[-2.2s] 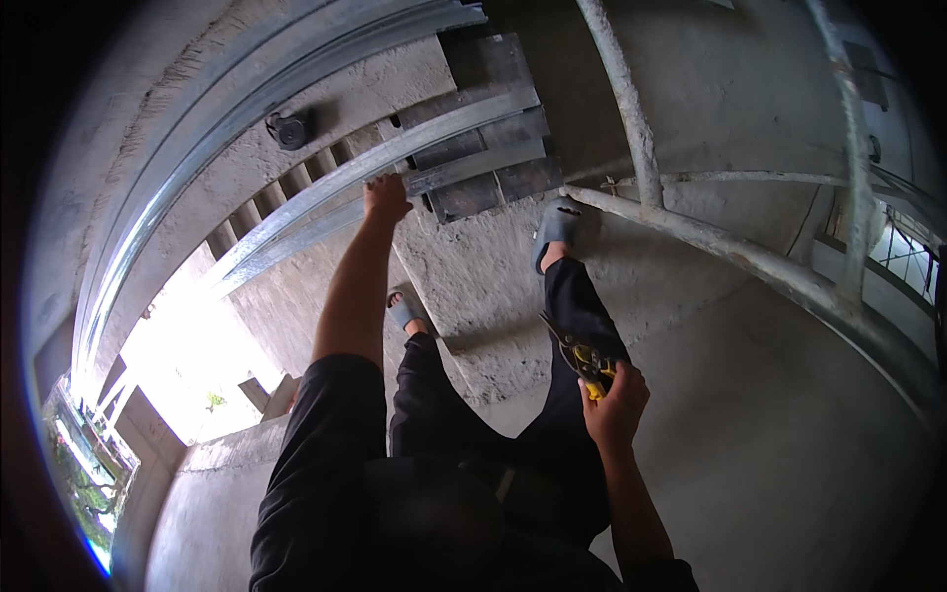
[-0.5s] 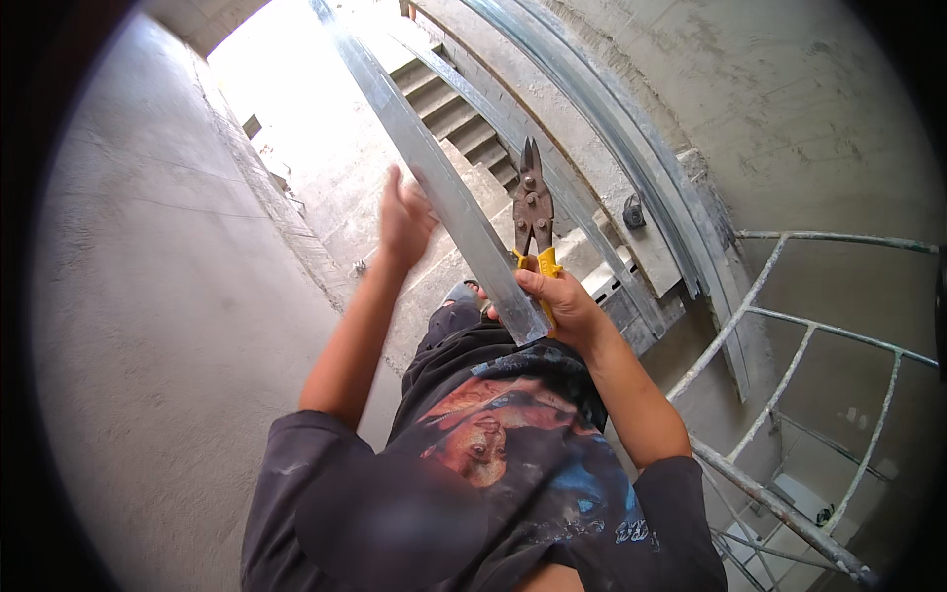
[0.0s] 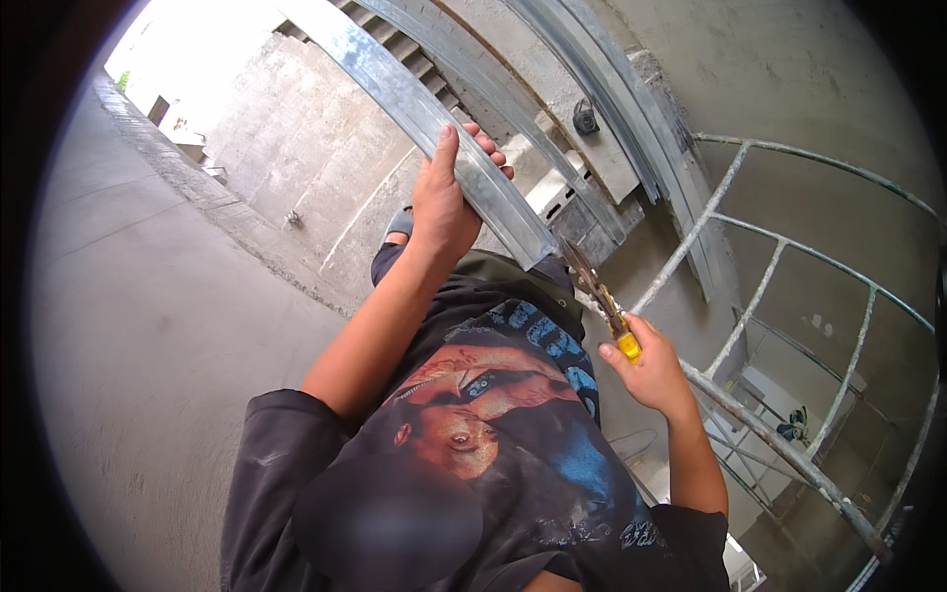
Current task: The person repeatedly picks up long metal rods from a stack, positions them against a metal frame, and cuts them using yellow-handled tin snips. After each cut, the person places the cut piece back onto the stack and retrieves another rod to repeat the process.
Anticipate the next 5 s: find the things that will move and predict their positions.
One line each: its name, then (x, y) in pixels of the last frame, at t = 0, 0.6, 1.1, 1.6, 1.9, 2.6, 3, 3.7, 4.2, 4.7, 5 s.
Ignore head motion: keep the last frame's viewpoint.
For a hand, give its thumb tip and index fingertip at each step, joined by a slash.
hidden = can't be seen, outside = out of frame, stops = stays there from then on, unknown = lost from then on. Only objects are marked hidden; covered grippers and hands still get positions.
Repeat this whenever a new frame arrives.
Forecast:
yellow-handled tin snips: (601, 296) (600, 307) (591, 301) (590, 307) (580, 312) (565, 312) (566, 310) (579, 323) (581, 309) (571, 327) (572, 326)
long galvanized metal channel: (400, 92) (399, 100) (395, 104) (392, 104) (399, 100) (400, 101) (405, 97) (408, 100) (408, 109) (396, 115) (400, 117)
left hand: (445, 127)/(475, 128) (443, 129)/(476, 130) (439, 132)/(471, 134) (434, 135)/(464, 137) (438, 130)/(471, 131) (443, 131)/(470, 133) (448, 128)/(472, 132) (422, 120)/(467, 132) (427, 121)/(458, 133) (401, 135)/(454, 138) (387, 140)/(457, 122)
right hand: (604, 346)/(623, 314) (601, 361)/(617, 327) (592, 348)/(608, 332) (588, 354)/(604, 331) (576, 356)/(594, 322) (555, 352)/(568, 335) (551, 349)/(562, 341) (573, 367)/(592, 333) (576, 353)/(595, 326) (572, 368)/(588, 337) (579, 372)/(583, 331)

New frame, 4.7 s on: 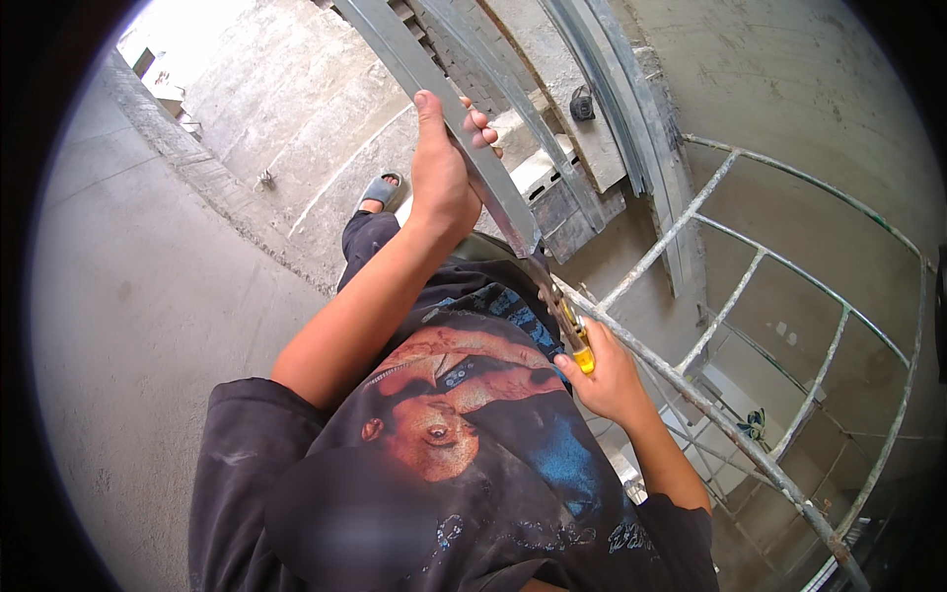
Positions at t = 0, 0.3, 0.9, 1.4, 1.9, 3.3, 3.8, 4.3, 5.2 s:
yellow-handled tin snips: (564, 315) (565, 314) (560, 300) (532, 304) (567, 276) (582, 227) (551, 322) (532, 335) (528, 329)
long galvanized metal channel: (414, 71) (419, 69) (433, 63) (418, 65) (379, 55) (324, 45) (418, 100) (454, 120) (368, 58)
long galvanized metal channel: (496, 71) (496, 71) (496, 71) (496, 71) (496, 71) (496, 71) (496, 71) (496, 71) (578, 118)
left hand: (416, 93)/(471, 105) (401, 97)/(479, 88) (387, 109)/(467, 97) (393, 110)/(460, 105) (396, 105)/(458, 105) (451, 109)/(455, 114) (541, 183)/(537, 184) (557, 224)/(550, 217) (573, 177)/(570, 169)
right hand: (562, 357)/(579, 327) (571, 362)/(575, 321) (571, 347)/(575, 314) (559, 343)/(577, 326) (584, 312)/(615, 264) (568, 261)/(558, 246) (537, 335)/(552, 342) (521, 347)/(545, 352) (516, 340)/(541, 345)

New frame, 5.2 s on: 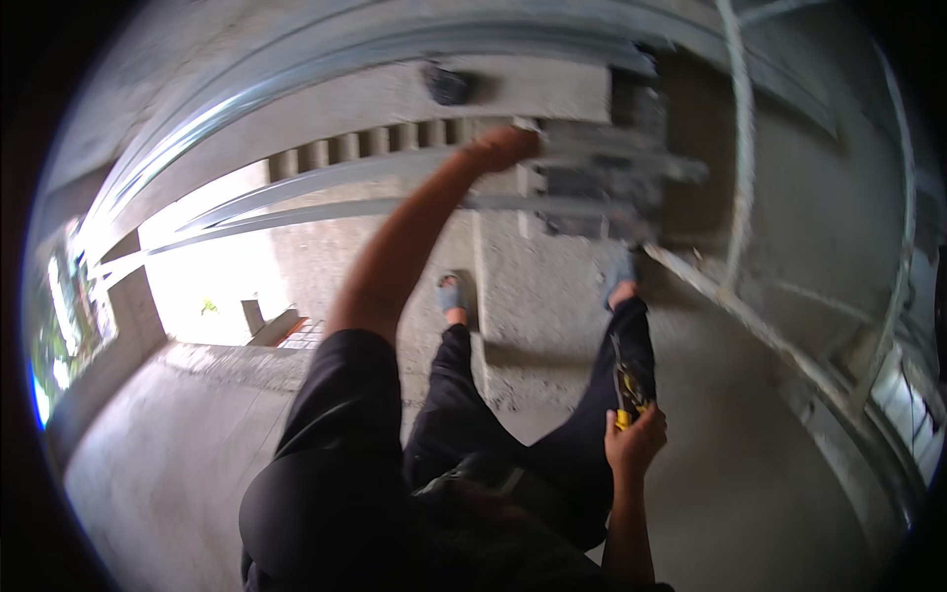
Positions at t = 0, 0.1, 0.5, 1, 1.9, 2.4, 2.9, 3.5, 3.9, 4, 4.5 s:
yellow-handled tin snips: (627, 391) (627, 385) (622, 368) (613, 367) (470, 328) (479, 145) (638, 271) (828, 404) (511, 549) (454, 535) (443, 536)
long galvanized metal channel: (348, 209) (348, 209) (348, 209) (348, 209) (346, 314) (358, 164) (246, 306) stops
long galvanized metal channel: (392, 160) (338, 178) (235, 240) (287, 192) (365, 189) (368, 196) (419, 193) (296, 292) (237, 400) (243, 400) (222, 390)
left hand: (543, 156)/(537, 146) (552, 149)/(540, 142) (533, 127)/(505, 127) (523, 111)/(490, 119) (527, 185)/(522, 169) (406, 243)/(408, 239) (470, 167)/(477, 183) (333, 273)/(340, 271) (207, 416)/(203, 385) (212, 421)/(208, 384) (197, 422)/(202, 395)
right hand: (614, 416)/(654, 403) (613, 413)/(651, 401) (604, 399)/(642, 390) (591, 393)/(625, 374) (484, 323)/(477, 304) (506, 152)/(503, 125) (633, 293)/(656, 263) (784, 410)/(814, 380) (509, 575)/(526, 541) (478, 582)/(492, 544) (465, 587)/(475, 541)

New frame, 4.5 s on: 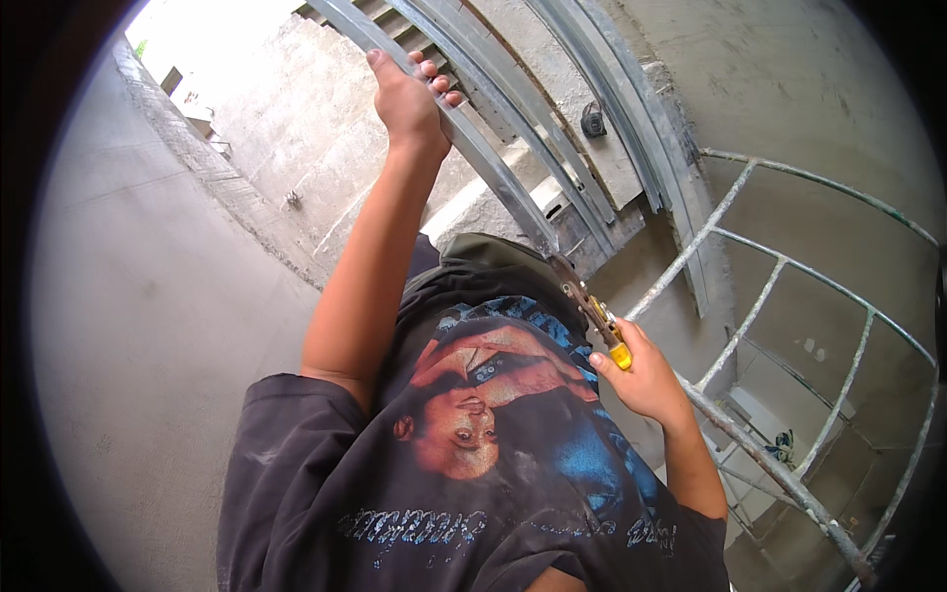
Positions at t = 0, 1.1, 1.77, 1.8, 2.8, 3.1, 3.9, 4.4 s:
yellow-handled tin snips: (596, 312) (587, 307) (575, 309) (574, 309) (572, 311) (572, 314) (579, 313) (570, 311)
right hand: (597, 358)/(615, 320) (584, 353)/(601, 339) (566, 345)/(592, 314) (565, 346)/(590, 317) (576, 351)/(589, 316) (577, 362)/(580, 320) (570, 351)/(587, 319) (568, 346)/(580, 339)

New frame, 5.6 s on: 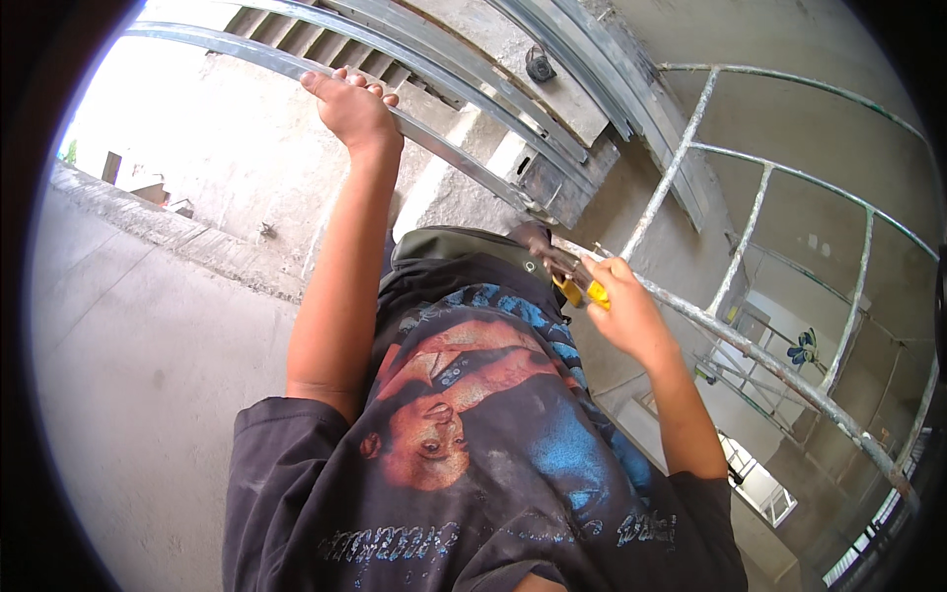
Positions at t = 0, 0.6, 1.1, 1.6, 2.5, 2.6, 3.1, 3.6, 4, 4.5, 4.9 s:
yellow-handled tin snips: (571, 272) (567, 320) (569, 280) (573, 277) (570, 286) (569, 288) (568, 291) (566, 290) stops
left hand: (304, 76)/(348, 70) (292, 74)/(342, 63) (291, 71)/(343, 61) (298, 66)/(349, 57) (291, 79)/(341, 71) (290, 82)/(339, 74) (293, 83)/(340, 76) (293, 81)/(341, 75) (290, 80)/(340, 71) (285, 83)/(338, 74) (284, 87)/(335, 76)
right hand: (595, 304)/(588, 255) (560, 355)/(559, 339) (565, 312)/(581, 290) (573, 309)/(592, 289) (571, 321)/(588, 298) (570, 324)/(589, 300) (570, 328)/(594, 301) (565, 328)/(587, 298) (560, 321)/(576, 285) (560, 315)/(577, 305) (560, 319)/(574, 297)

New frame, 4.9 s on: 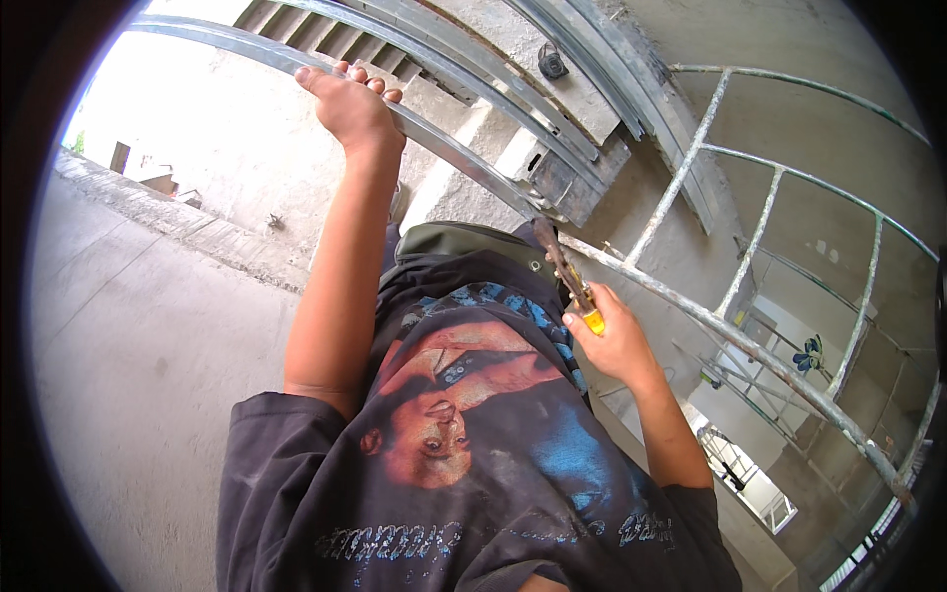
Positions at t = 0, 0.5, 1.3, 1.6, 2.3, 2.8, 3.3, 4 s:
yellow-handled tin snips: (573, 283) (586, 291) (592, 271) (583, 283) (564, 286) (566, 284) (563, 285) (538, 291)
long galvanized metal channel: (340, 77) (337, 80) (340, 79) (341, 75) (337, 81) (334, 83) (328, 89) (329, 102)
left hand: (298, 72)/(350, 63) (290, 79)/(346, 59) (302, 72)/(349, 68) (300, 69)/(350, 63) (298, 74)/(348, 67) (293, 80)/(344, 72) (290, 86)/(338, 79) (290, 92)/(342, 82)
right hand: (571, 315)/(585, 294) (580, 323)/(595, 286) (616, 310)/(646, 269) (579, 313)/(607, 276) (558, 318)/(574, 294) (566, 314)/(583, 308) (563, 315)/(580, 308) (564, 342)/(558, 291)

